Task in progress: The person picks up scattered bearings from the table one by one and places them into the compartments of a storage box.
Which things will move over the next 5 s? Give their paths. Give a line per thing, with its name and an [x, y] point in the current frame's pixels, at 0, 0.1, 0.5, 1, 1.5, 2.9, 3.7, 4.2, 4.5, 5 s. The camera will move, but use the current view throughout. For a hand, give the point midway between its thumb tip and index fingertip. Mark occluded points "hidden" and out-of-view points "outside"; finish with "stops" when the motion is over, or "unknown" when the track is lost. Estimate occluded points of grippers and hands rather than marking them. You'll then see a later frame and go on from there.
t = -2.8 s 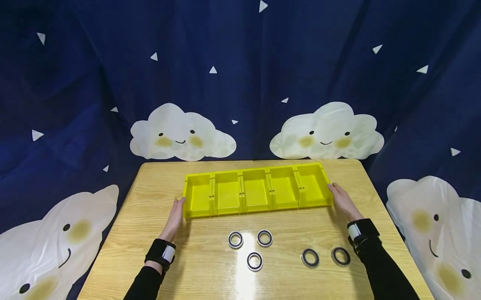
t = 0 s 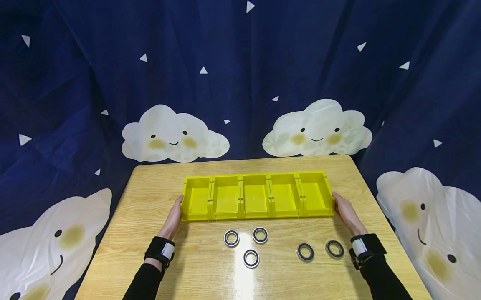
left hand: [184, 196] [184, 196] [183, 196] [176, 198] [172, 198] [196, 194] [214, 196] [221, 198] [226, 200] [236, 207]
right hand: [335, 191] [335, 192] [336, 191] [341, 191] [344, 194] [342, 211] [341, 227] [340, 238] [339, 243] [337, 247]

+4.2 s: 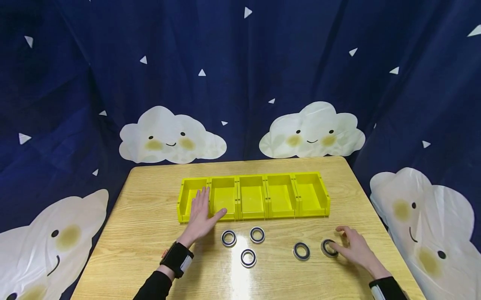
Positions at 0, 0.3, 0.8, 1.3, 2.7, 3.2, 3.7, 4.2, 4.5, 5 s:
black and silver ring bearing: [330, 248] [330, 248] [330, 248] [330, 248] [330, 247] [328, 245] [323, 236] [319, 224] [319, 217] [319, 207]
left hand: [218, 198] [224, 200] [234, 207] [242, 209] [266, 224] [254, 218] [238, 208] [236, 203] [243, 199] [254, 199]
right hand: [335, 237] [334, 242] [333, 245] [329, 247] [329, 245] [327, 243] [322, 234] [319, 223] [318, 216] [318, 207]

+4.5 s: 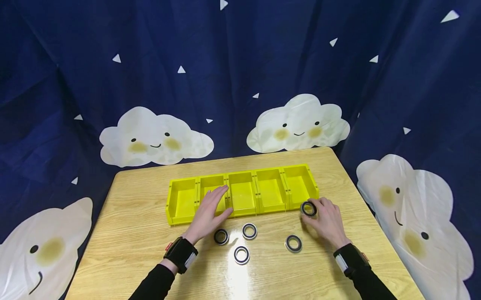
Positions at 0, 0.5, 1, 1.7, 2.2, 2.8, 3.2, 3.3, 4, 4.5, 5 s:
black and silver ring bearing: [309, 209] [308, 200] [305, 193] [301, 186] [299, 183] [296, 187] stops
left hand: [233, 198] [244, 196] [252, 196] [261, 194] [264, 186] [268, 184] [267, 184] [267, 184] [260, 165] [243, 166] [179, 182]
right hand: [308, 209] [308, 199] [305, 192] [302, 185] [299, 182] [296, 187] [295, 188] [295, 189] [294, 187] [302, 184] [305, 195]

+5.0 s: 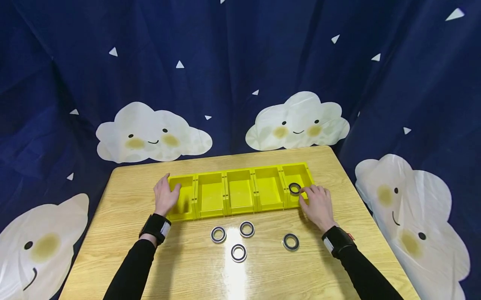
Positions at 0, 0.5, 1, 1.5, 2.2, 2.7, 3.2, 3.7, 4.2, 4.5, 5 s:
black and silver ring bearing: [291, 242] [291, 242] [291, 242] [291, 242] [290, 242] [290, 241] [288, 236] [285, 228] [282, 219] [280, 213] [276, 202]
left hand: [176, 179] [167, 192] [171, 197] stops
right hand: [303, 194] [300, 211] [294, 228] [287, 239] [290, 242] [290, 241] [287, 236] [285, 228] [283, 219] [281, 213] [276, 203]

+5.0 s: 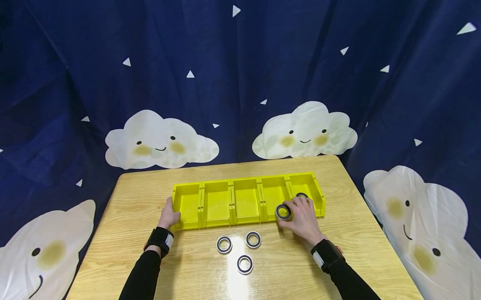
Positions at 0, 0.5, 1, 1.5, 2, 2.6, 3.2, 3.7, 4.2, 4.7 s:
black and silver ring bearing: [283, 212] [279, 203] [276, 200] stops
right hand: [284, 212] [279, 204] [276, 200] [272, 197] [272, 199] [272, 201] [273, 202] [273, 201] [274, 192] [289, 182]

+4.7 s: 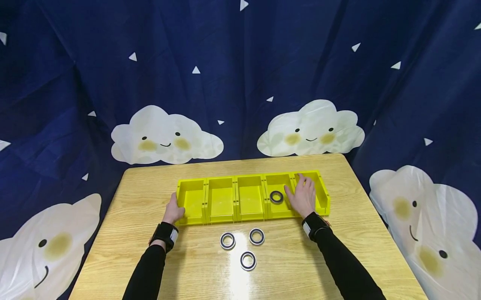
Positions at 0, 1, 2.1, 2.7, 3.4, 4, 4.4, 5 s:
black and silver ring bearing: [256, 237] [256, 237] [256, 237] [257, 237] [257, 237] [257, 227] [254, 212] [250, 202]
left hand: [182, 201] [182, 191] [255, 223] [264, 238] [262, 240] [262, 228] [259, 213] [254, 201]
right hand: [294, 180] [296, 182] [296, 185] [297, 186] [296, 187] [295, 189] [307, 180] [325, 189]

